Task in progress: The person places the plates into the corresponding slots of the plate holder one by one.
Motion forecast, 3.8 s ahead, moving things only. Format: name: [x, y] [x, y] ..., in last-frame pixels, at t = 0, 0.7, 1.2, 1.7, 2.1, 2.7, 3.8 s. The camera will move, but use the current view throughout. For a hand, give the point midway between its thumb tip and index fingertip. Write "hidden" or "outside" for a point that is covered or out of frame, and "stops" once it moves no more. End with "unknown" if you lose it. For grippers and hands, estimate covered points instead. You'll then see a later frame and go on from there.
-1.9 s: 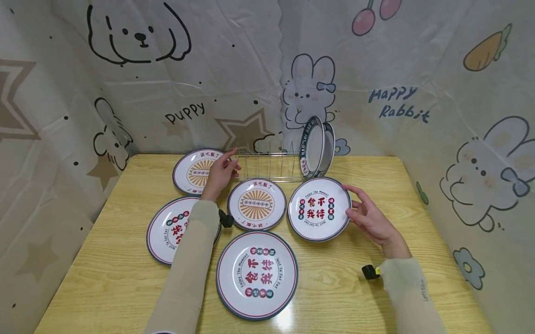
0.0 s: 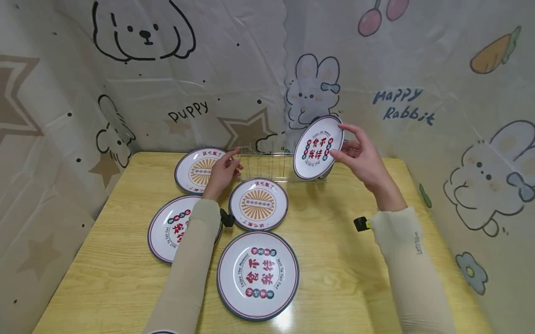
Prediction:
small white plate with red characters: [318, 148] [317, 144] [315, 143] [310, 149] [307, 151] [303, 157] [300, 152]
right hand: [333, 140] [327, 133] [319, 133] [314, 139] [309, 140] [303, 143] [305, 145]

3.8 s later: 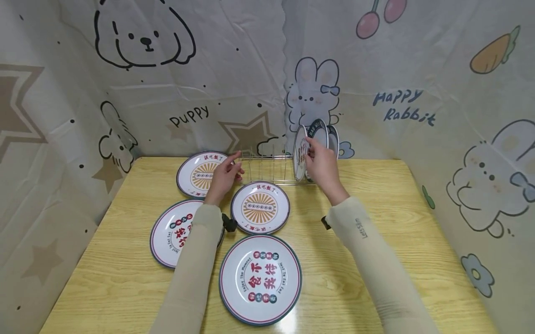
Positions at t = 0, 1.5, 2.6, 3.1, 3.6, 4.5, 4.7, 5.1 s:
right hand: [305, 147] [311, 152] [311, 152] [322, 152] [346, 149] [333, 156] [332, 160] [331, 161]

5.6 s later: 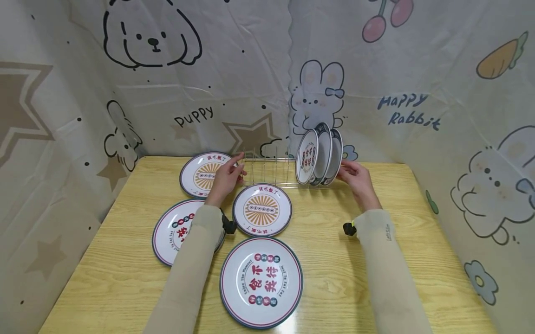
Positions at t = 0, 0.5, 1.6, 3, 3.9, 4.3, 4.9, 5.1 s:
medium white plate with red characters: [183, 233] [183, 233] [183, 233] [191, 229] [225, 210] [238, 204] [250, 198] [250, 188]
left hand: [244, 159] [241, 162] [161, 222] [162, 222] [197, 210] [210, 204] [220, 193] [220, 185]

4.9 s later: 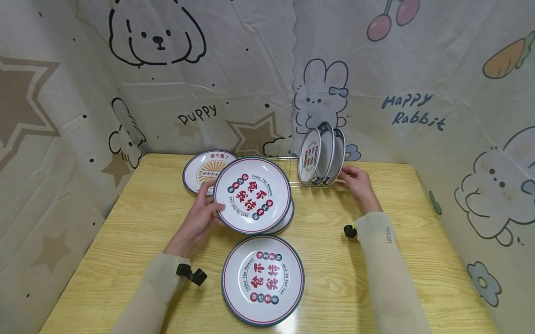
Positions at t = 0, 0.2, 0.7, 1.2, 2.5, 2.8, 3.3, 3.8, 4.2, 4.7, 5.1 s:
medium white plate with red characters: [252, 196] [252, 187] [260, 169] [257, 159] [239, 144] [235, 143] [227, 141] [226, 142] stops
left hand: [222, 191] [223, 183] [231, 164] [230, 156] [222, 142] [215, 141] [210, 140] stops
right hand: [333, 170] [334, 170] [335, 169] [335, 170] [335, 169] [335, 169] [336, 167] [343, 162] [341, 145] stops

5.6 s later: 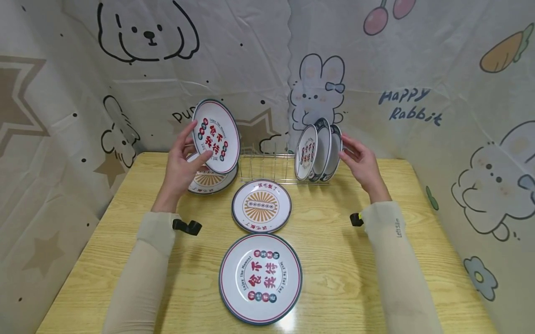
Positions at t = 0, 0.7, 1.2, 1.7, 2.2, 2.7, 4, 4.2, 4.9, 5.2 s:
medium white plate with red characters: [216, 137] [230, 139] [237, 143] [239, 143] [244, 147] stops
left hand: [206, 138] [223, 141] [231, 144] [238, 144] [245, 149] [245, 152] [247, 150] [247, 150] [244, 150] [229, 153]

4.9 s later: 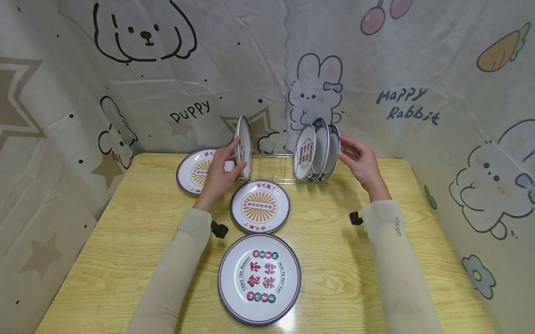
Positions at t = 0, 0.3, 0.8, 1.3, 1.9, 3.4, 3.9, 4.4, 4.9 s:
white plate with orange sunburst: [205, 172] [205, 172] [205, 172] [208, 172] [207, 173] [193, 140] [218, 133] [239, 134] [241, 138]
left hand: [243, 150] [227, 153] [180, 166] [186, 178] [185, 175] [175, 158] [202, 149] [226, 149] [236, 150]

